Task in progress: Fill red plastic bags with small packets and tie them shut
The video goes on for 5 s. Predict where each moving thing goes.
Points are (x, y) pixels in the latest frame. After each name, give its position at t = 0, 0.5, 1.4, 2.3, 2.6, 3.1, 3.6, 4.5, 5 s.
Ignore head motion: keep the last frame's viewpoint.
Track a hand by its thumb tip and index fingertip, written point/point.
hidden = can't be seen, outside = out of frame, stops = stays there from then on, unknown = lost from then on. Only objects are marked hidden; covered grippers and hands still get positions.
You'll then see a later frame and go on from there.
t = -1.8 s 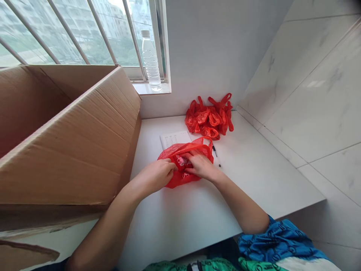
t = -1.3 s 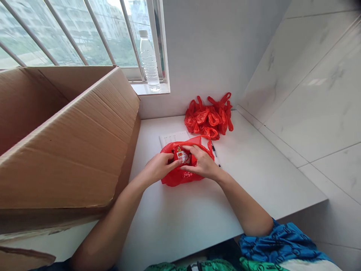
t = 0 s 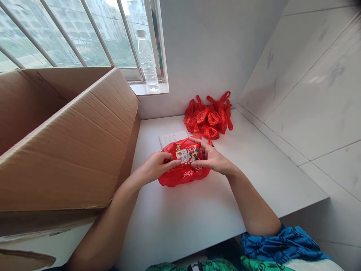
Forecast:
red plastic bag: (184, 166) (183, 161) (182, 152) (178, 146) (185, 146) (182, 148) (178, 154) (181, 154) (181, 155)
small red and white snack packet: (187, 154) (180, 156) hidden hidden hidden hidden hidden hidden hidden
left hand: (181, 160)/(170, 170) (169, 158)/(173, 146) (152, 129)/(144, 110) (182, 111)/(185, 103) (189, 136)/(175, 111) (180, 134)/(183, 127) (174, 126)/(184, 130) (181, 147)/(178, 138) (179, 150)/(177, 141)
right hand: (194, 164)/(191, 138) (191, 157)/(195, 138) (225, 107)/(221, 110) (172, 123)/(169, 113) (187, 114)/(177, 114) (189, 122)/(182, 121) (182, 135)/(181, 134) (182, 159)/(184, 134) (178, 158)/(181, 140)

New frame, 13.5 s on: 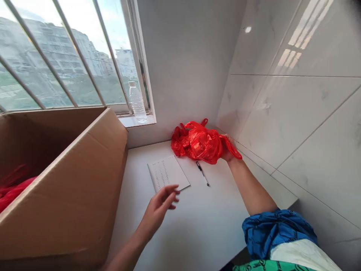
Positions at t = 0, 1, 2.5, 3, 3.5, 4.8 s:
red plastic bag: (204, 145) (170, 171) (175, 183) (172, 186) (172, 187) (173, 193)
left hand: (175, 192)/(179, 187) (163, 180)/(159, 177) (159, 188)/(157, 190) (172, 178)/(168, 167) (171, 178)/(169, 167) (168, 188)/(165, 190)
right hand: (220, 136)/(220, 141) (184, 176)/(182, 164) (187, 175)/(183, 172) (172, 188)/(169, 172) unknown

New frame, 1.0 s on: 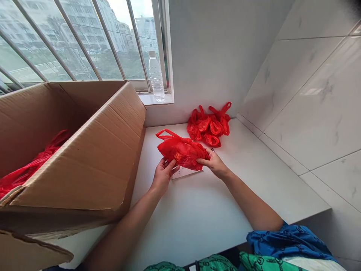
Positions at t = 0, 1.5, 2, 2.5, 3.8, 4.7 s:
red plastic bag: (183, 152) (187, 165) (183, 166) (183, 167) (184, 173) (192, 154)
left hand: (176, 160)/(172, 156) (172, 167)/(169, 168) (184, 159)/(181, 148) (183, 159)/(181, 149) (179, 167)/(177, 169) (172, 145)/(171, 147)
right hand: (197, 160)/(196, 147) (200, 159)/(196, 155) (183, 168)/(181, 153) unknown

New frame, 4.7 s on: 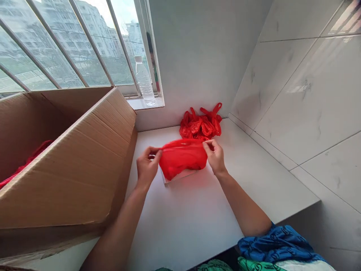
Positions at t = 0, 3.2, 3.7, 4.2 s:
red plastic bag: (183, 158) (188, 169) (187, 167) (184, 167)
left hand: (162, 151)/(162, 152) (177, 174)/(171, 170) (179, 171)/(175, 176) (170, 176)/(170, 171)

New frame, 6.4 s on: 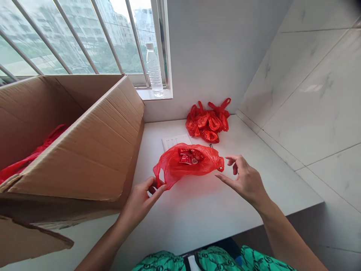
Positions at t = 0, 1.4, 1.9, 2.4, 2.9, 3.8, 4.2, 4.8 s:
red plastic bag: (187, 162) (179, 163) (180, 160) (176, 162) (176, 159) (180, 160) (179, 162) (179, 162)
left hand: (164, 186)/(162, 189) (185, 142)/(187, 134) (177, 143)/(170, 137) (171, 138)/(178, 137) (159, 138)/(158, 134) (179, 156)/(176, 146) (180, 158)/(177, 148) (179, 158)/(177, 150)
right hand: (218, 173)/(226, 163) (179, 136)/(175, 139) (178, 133)/(176, 131) (178, 144)/(177, 143) (206, 169)/(211, 171) (179, 168)/(178, 143) (179, 167)/(178, 147) (178, 166)/(178, 149)

